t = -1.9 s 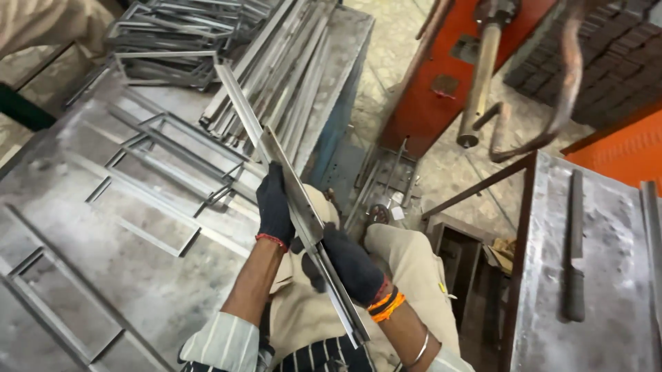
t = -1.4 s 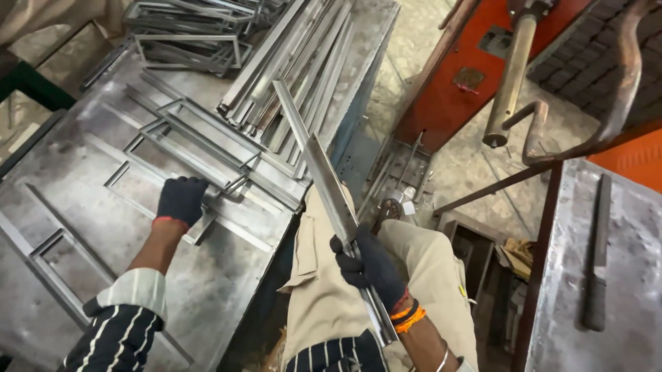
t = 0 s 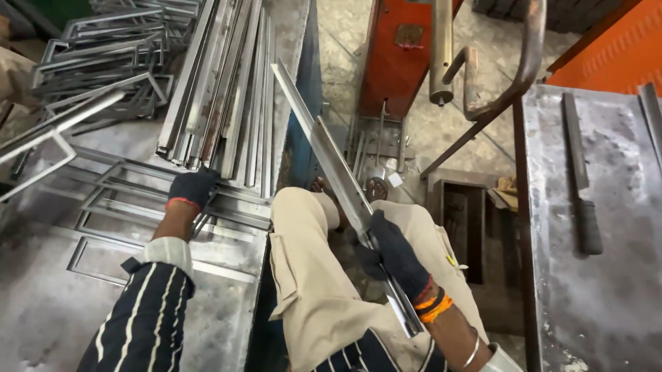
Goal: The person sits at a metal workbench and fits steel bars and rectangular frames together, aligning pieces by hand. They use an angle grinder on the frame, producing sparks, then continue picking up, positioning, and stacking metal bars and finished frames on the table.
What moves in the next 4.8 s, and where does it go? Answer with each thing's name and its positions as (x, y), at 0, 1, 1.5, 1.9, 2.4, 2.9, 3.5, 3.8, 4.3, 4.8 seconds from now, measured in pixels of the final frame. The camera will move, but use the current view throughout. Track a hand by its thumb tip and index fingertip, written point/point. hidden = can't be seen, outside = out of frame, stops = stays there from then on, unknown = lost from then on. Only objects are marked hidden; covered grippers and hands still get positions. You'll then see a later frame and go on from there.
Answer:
flat steel gauge plate with rod: (342, 178) (345, 172) (368, 172) (373, 174) (372, 183) (424, 172) (503, 186) (502, 173) (498, 196) (493, 149)
long steel angle bar: (339, 194) (349, 201) (382, 201) (396, 207) (391, 204) (454, 208) (557, 243) (563, 210) (547, 210) (536, 144)
rectangular steel frame with long rail: (155, 196) (172, 100) (309, 157) (328, 155) (334, 160) (404, 170) (546, 199) (551, 162) (546, 172) (527, 97)
left hand: (207, 183)/(215, 177) (95, 60)/(90, 10) (256, 61)/(241, 37) (276, 73)/(256, 36) (284, 80)/(275, 52) (355, 87)/(344, 64) (438, 194)/(419, 128) (443, 175)/(422, 109) (439, 187)/(430, 160) (444, 125)/(445, 119)
right hand: (377, 211)/(355, 237) (379, 213)/(350, 236) (395, 225)/(361, 240) (399, 232)/(364, 241) (397, 239)/(371, 228) (439, 234)/(407, 244) (491, 259)/(455, 272) (493, 240)/(457, 248) (491, 268)/(457, 276) (490, 192)/(459, 204)

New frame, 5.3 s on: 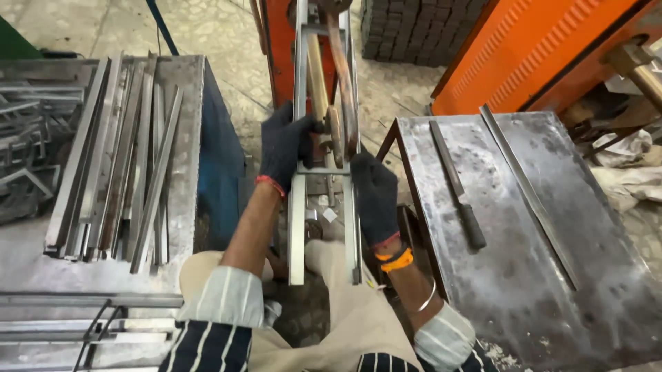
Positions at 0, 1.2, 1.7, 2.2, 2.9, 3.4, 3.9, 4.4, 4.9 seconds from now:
flat steel gauge plate with rod: (357, 119) (343, 224) (204, 294) (191, 272) (260, 244) (250, 242) (244, 174) (246, 199) (238, 219)
long steel angle bar: (349, 124) (334, 233) (148, 287) outside stops
rectangular steel frame with long rail: (324, 101) (305, 223) (78, 312) outside outside stops
long steel angle bar: hidden hidden hidden (128, 187) (136, 168) (192, 222) (205, 171) (226, 222) (225, 246)
left hand: (310, 115)/(308, 114) (291, 237)/(298, 236) (136, 289)/(134, 289) outside (172, 234)/(146, 218) (219, 223)/(229, 223) (259, 252)/(257, 234) (232, 185)/(243, 188) (213, 188)/(231, 191)
right hand: (358, 159)/(350, 170) (332, 276)/(327, 283) (231, 317)/(259, 309) (209, 294)/(203, 296) (264, 268)/(260, 249) (254, 258)/(250, 248) (244, 201)/(252, 183) (259, 228)/(263, 208) (265, 254)/(242, 272)

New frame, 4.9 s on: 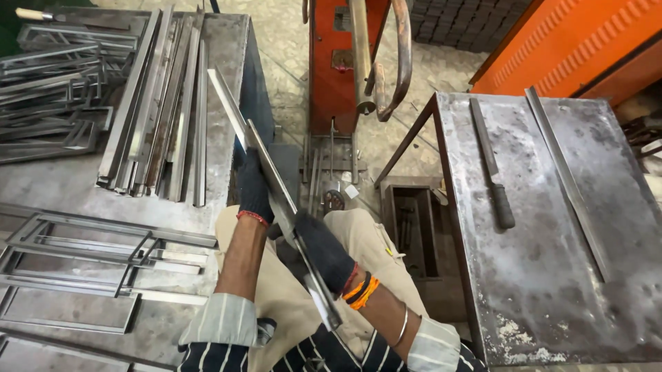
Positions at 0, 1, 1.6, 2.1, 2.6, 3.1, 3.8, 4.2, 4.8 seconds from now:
flat steel gauge plate with rod: (273, 181) (280, 195) (283, 187) (278, 179) (332, 161) (378, 173) (404, 159) (404, 154) (409, 90)
long steel angle bar: (271, 196) (266, 205) (271, 193) (274, 194) (348, 176) (392, 187) (417, 171) (414, 164) (410, 94)
rectangular steel frame with long rail: (83, 243) (81, 244) (91, 229) (147, 162) (306, 164) (370, 161) (396, 134) (399, 125) (398, 57)
left hand: (249, 149)/(266, 155) (113, 257)/(117, 238) (118, 213)/(130, 209) (143, 103)/(95, 48) (274, 111)/(255, 80) (319, 163)/(310, 134) (352, 161)/(336, 120) (356, 151)/(356, 133) (365, 84)/(365, 78)
right hand: (300, 215)/(276, 230) (305, 227)/(300, 241) (311, 222)/(300, 240) (308, 224)/(302, 246) (359, 236)/(348, 214) (386, 236)/(355, 234) (404, 214)/(390, 234) (405, 211)/(389, 230) (410, 129)/(392, 139)

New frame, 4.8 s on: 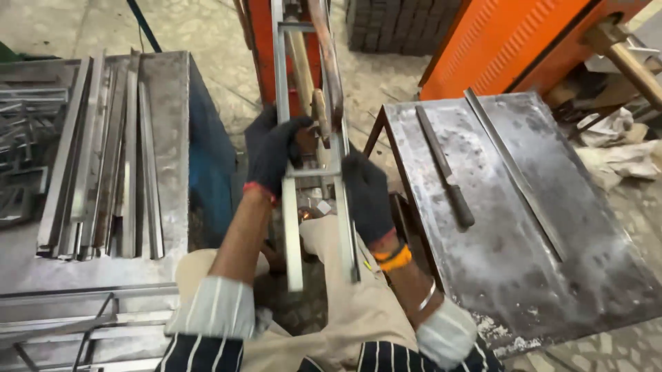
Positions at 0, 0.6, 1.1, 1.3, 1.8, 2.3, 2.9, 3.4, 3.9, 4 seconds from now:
flat steel gauge plate with rod: (343, 119) (343, 150) (350, 223) (343, 242) (229, 213) (177, 357) (228, 234) (259, 237) (249, 244) (247, 240)
long steel angle bar: (336, 129) (334, 160) (340, 249) (337, 265) (208, 257) outside outside outside outside hidden
rectangular steel frame with long rail: (308, 101) (306, 134) (310, 228) (307, 255) (166, 244) outside outside outside outside hidden
long steel angle bar: hidden hidden hidden hidden hidden hidden (93, 196) (119, 176) (139, 250) (156, 231)
left hand: (300, 118)/(299, 111) (298, 153)/(301, 144) (297, 244)/(304, 233) (296, 255)/(303, 238) (195, 239)/(195, 234) outside (149, 293)/(145, 294) (158, 245)/(160, 245) (178, 268)/(195, 264) (195, 236)/(203, 234)
right hand: (349, 157)/(337, 167) (352, 195)/(343, 185) (353, 297)/(353, 284) (349, 309)/(346, 278) (241, 247)/(264, 252) (202, 360)/(202, 368) (229, 262)/(226, 255) (258, 262)/(258, 255) (251, 266)/(248, 258) (251, 259)/(247, 248)

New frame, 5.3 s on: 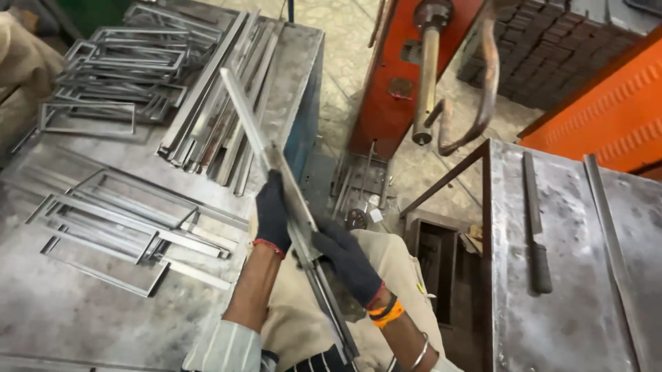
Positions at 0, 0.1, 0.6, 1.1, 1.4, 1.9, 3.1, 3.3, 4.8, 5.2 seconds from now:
flat steel gauge plate with rod: (295, 202) (277, 205) (294, 204) (311, 196) (312, 192) (333, 192) (452, 200) (447, 217) (468, 139) (440, 203)
long steel angle bar: (284, 207) (266, 214) (279, 212) (302, 194) (308, 201) (340, 210) (514, 213) (505, 219) (489, 140) (478, 209)
rectangular steel frame with long rail: (134, 198) (134, 198) (135, 208) (127, 198) (141, 125) (302, 175) (429, 170) (424, 187) (456, 105) (426, 178)
left hand: (273, 173)/(293, 185) (253, 175)/(276, 188) (202, 195)/(203, 188) (148, 196)/(161, 181) (118, 132)/(120, 113) (279, 128)/(266, 97) (423, 116)/(422, 94) (418, 130)/(419, 108) (426, 128)/(422, 113) (399, 205)/(388, 165)
right hand: (318, 234)/(309, 217) (312, 240)/(292, 237) (325, 233)/(303, 255) (342, 230)/(317, 252) (338, 232)/(318, 251) (353, 251)/(340, 252) (448, 253)/(413, 251) (440, 270)/(411, 264) (461, 173)/(444, 192) (424, 276)/(423, 259)

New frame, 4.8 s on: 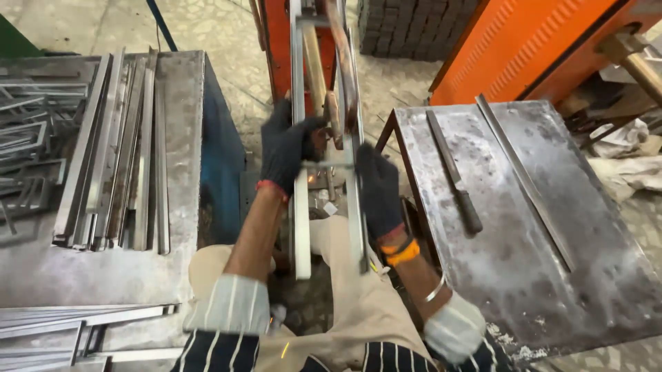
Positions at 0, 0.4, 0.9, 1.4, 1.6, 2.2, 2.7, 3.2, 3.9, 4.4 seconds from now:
flat steel gauge plate with rod: (359, 119) (359, 186) (361, 226) (277, 233) (253, 285) (202, 248) (263, 237) (258, 236) (251, 223) (245, 219)
long steel angle bar: (351, 124) (351, 200) (353, 243) (222, 219) (153, 285) outside stops
rectangular steel frame with long rail: (324, 93) (323, 172) (324, 205) (202, 193) (128, 274) outside stops
long steel angle bar: hidden hidden hidden hidden hidden (147, 162) (147, 162) (164, 192) (194, 187) (160, 159)
left hand: (317, 120)/(310, 105) (311, 207)/(291, 169) (306, 243)/(311, 225) (217, 206)/(215, 203) (151, 285)/(142, 286) outside (195, 239)/(180, 233) (195, 261)/(177, 251) (230, 216)/(236, 212) (216, 212)/(214, 201)
right hand: (364, 153)/(357, 176) (365, 262)/(361, 245) (362, 293)/(354, 266) (290, 265)/(315, 272) (271, 297)/(289, 324) (218, 284)/(204, 265) (267, 262)/(266, 254) (261, 262)/(260, 256) (257, 249)/(269, 236) (258, 248)/(272, 241)

